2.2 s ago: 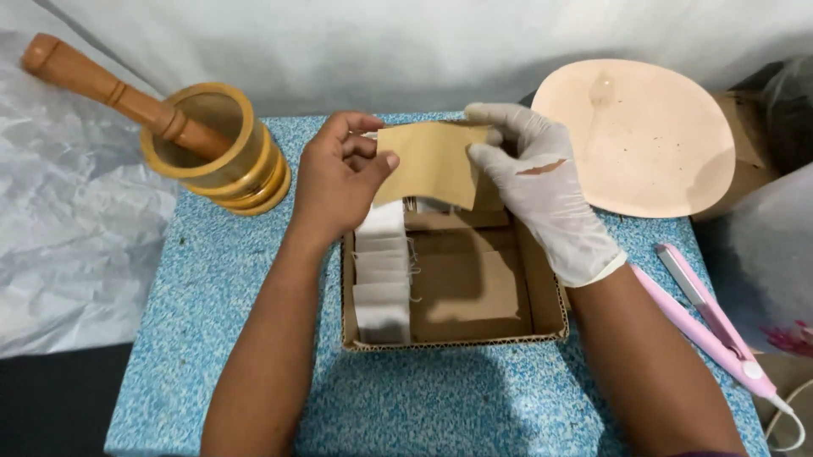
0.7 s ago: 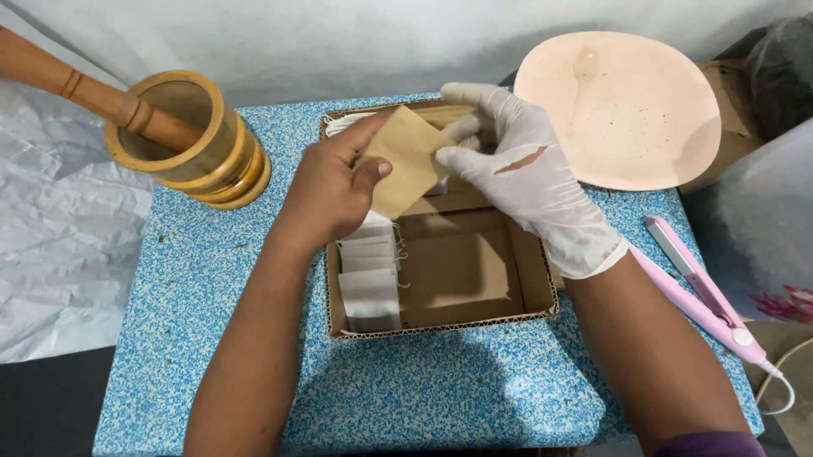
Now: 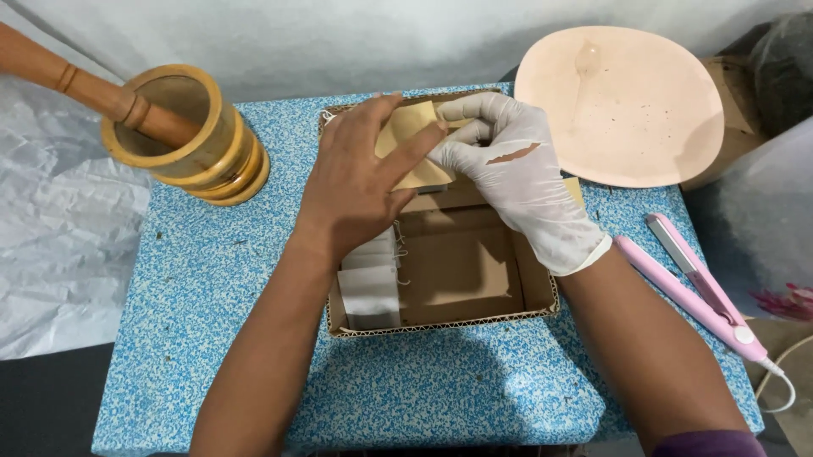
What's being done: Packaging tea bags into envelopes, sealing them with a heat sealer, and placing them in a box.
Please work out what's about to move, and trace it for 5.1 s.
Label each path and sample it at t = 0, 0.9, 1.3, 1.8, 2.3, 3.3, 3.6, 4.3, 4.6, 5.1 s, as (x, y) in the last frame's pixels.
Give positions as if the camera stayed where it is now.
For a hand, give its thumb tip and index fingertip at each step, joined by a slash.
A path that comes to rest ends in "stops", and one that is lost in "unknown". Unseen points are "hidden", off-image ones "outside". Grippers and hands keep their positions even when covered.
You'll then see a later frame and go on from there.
brown paper envelope: (409, 147) (408, 153) (407, 157) (406, 162) (408, 164) (406, 149) (400, 151) (409, 150) (412, 149) (421, 146)
left hand: (413, 190)/(435, 127) (405, 187)/(424, 140) (406, 193)/(423, 140) (404, 181)/(410, 142) (406, 183)/(410, 148) (419, 191)/(399, 106) (415, 193)/(397, 111) (419, 191)/(404, 114) (413, 198)/(399, 111) (422, 201)/(397, 116)
right hand: (435, 148)/(441, 117) (428, 155)/(435, 132) (429, 157)/(436, 128) (416, 169)/(424, 126) (421, 163)/(418, 114) (438, 141)/(454, 75) (432, 160)/(440, 78) (434, 156)/(436, 102) (439, 149)/(439, 96) (438, 148)/(440, 95)

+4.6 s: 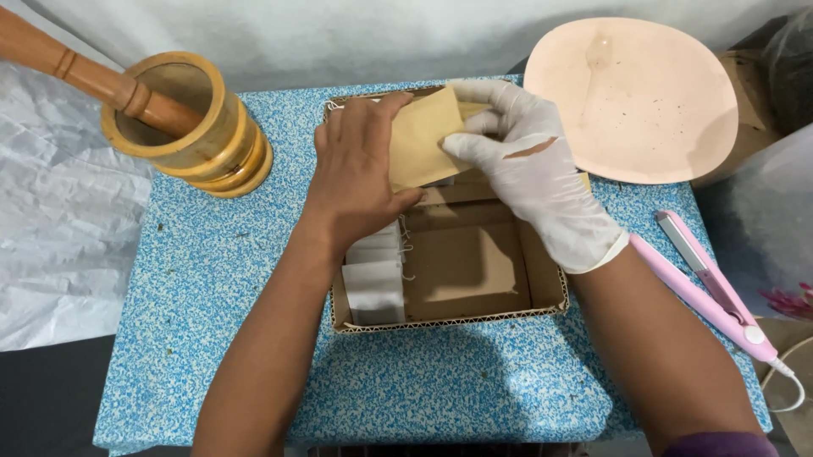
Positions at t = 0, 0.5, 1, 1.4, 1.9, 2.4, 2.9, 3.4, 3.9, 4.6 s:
brown paper envelope: (420, 141) (430, 137) (430, 128) (428, 132) (429, 140) (428, 139) (430, 143) (419, 140) (415, 143) (402, 149)
left hand: (420, 191)/(408, 101) (429, 194)/(405, 106) (428, 199)/(390, 91) (409, 196)/(394, 109) (410, 205)/(394, 116) (410, 199)/(389, 121) (413, 201)/(393, 116) (415, 189)/(403, 102) (406, 193)/(394, 101) (418, 188)/(401, 106)
right hand: (448, 141)/(449, 86) (447, 140)/(450, 85) (460, 121)/(483, 58) (456, 129)/(476, 64) (452, 133)/(466, 67) (448, 134)/(464, 67) (450, 136)/(460, 69) (442, 138)/(461, 61) (472, 143)/(472, 35) (442, 161)/(456, 46)

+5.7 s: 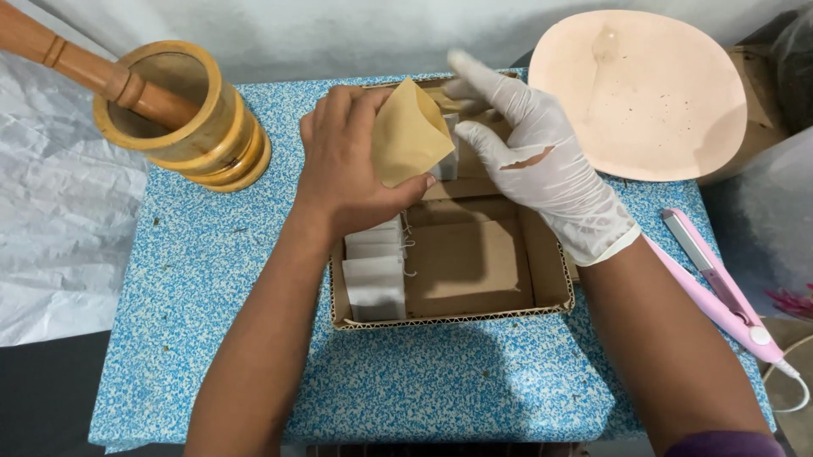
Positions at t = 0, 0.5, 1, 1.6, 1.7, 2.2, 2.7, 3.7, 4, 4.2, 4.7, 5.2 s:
brown paper envelope: (408, 135) (402, 133) (403, 131) (398, 130) (398, 131) (396, 129) (397, 129) (413, 144) (416, 152) (416, 151) (409, 151) (407, 151)
white tea bag: (447, 150) (447, 150) (447, 150) (444, 132) (445, 130) (435, 120) (433, 130) (473, 124) (479, 111) (489, 99) (466, 108) (459, 110)
left hand: (428, 179)/(395, 98) (428, 179)/(391, 99) (426, 179)/(389, 95) (422, 176)/(386, 95) (422, 176)/(387, 95) (423, 176)/(387, 96) (422, 176)/(388, 93) (443, 193)/(400, 107) (441, 205)/(404, 110) (437, 201)/(406, 114) (422, 200)/(400, 115) (424, 202)/(399, 110)
right hand: (463, 125)/(457, 59) (452, 176)/(445, 157) (454, 166)/(439, 125) (453, 192)/(434, 172) (455, 193)/(429, 161) (441, 180)/(445, 144) (445, 192)/(450, 144) (499, 111)/(479, 102) (511, 101)/(498, 77) (514, 86)/(522, 56) (491, 97)/(501, 71) (485, 100)/(489, 71)

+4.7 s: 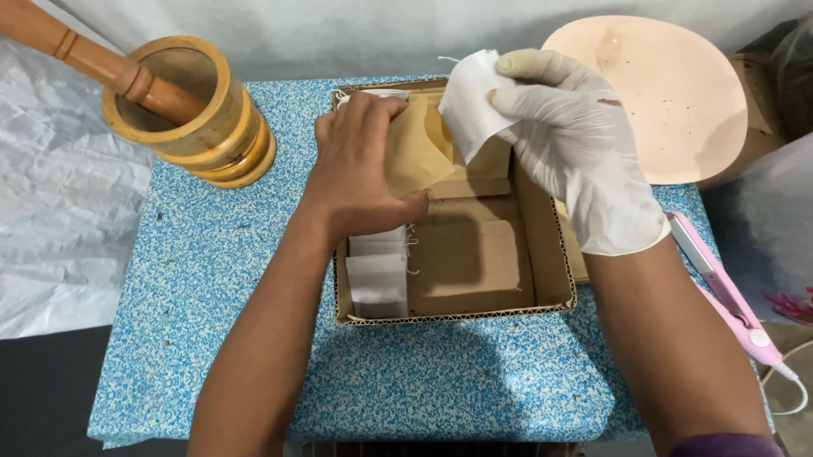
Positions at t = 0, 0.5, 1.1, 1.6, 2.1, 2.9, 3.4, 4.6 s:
brown paper envelope: (415, 149) (414, 148) (414, 142) (418, 143) (419, 142) (421, 145) (421, 145) (423, 134)
white tea bag: (476, 104) (466, 106) (467, 96) (465, 102) (452, 112) (449, 121) (443, 116) hidden
left hand: (428, 197)/(407, 113) (429, 199)/(407, 108) (435, 197)/(406, 106) (435, 190)/(402, 105) (438, 193)/(404, 102) (441, 195)/(407, 101) (437, 194)/(405, 104) (428, 190)/(410, 92)
right hand: (498, 95)/(509, 70) (492, 98)/(497, 70) (480, 102)/(498, 64) (480, 101)/(489, 71) (471, 123)/(462, 89) (460, 129)/(458, 82) (460, 134)/(460, 71) (451, 133)/(478, 45)

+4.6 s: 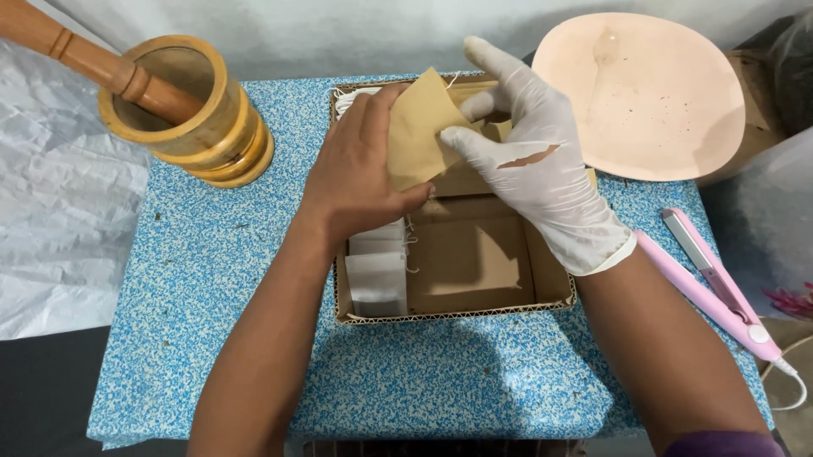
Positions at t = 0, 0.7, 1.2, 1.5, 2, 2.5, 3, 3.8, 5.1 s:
brown paper envelope: (422, 132) (418, 135) (424, 144) (419, 141) (424, 150) (422, 147) (412, 130) (428, 138) (407, 160)
left hand: (427, 188)/(408, 90) (435, 186)/(405, 90) (435, 197)/(409, 97) (434, 191)/(404, 83) (430, 202)/(419, 97) (433, 198)/(415, 91) (436, 178)/(391, 88) (417, 151)/(392, 144) (413, 145)/(393, 93)
right hand: (449, 131)/(476, 43) (464, 112)/(472, 55) (462, 106)/(466, 67) (474, 115)/(462, 60) (463, 110)/(477, 41) (457, 128)/(447, 46) (442, 132)/(478, 43) (473, 109)/(456, 92) (432, 171)/(411, 143)

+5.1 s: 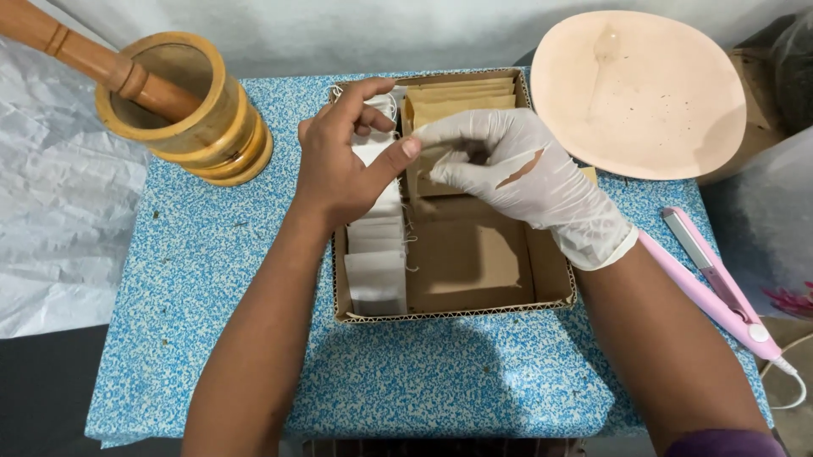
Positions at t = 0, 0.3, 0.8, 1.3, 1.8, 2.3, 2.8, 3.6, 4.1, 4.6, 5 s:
brown paper envelope: (408, 159) (406, 154) (393, 170) (391, 168) (411, 179) (411, 179) (411, 179) (411, 179) (394, 168) (380, 162) (415, 143)
pink heat sealer: (710, 284) (710, 284) (710, 284) (710, 284) (710, 284) (716, 286) (721, 288) (612, 137) (475, 110) (492, 98) (496, 92)
left hand: (414, 144)/(394, 91) (404, 140)/(396, 94) (373, 135)/(385, 112) (399, 155)/(398, 109) (440, 200)/(427, 107) (624, 188)/(629, 136) (696, 256)/(735, 241) (542, 160)/(565, 93) (396, 158)/(357, 107) (347, 157)/(348, 112) (375, 136)/(400, 107)
right hand: (434, 169)/(412, 142) (433, 171)/(410, 149) (437, 171)/(420, 159) (445, 188)/(422, 148) (480, 188)/(447, 109) (677, 195)/(681, 144) (695, 296)/(722, 254) (580, 170)/(614, 132) (475, 139)/(466, 82) (488, 128)/(487, 61) (496, 119)/(484, 69)

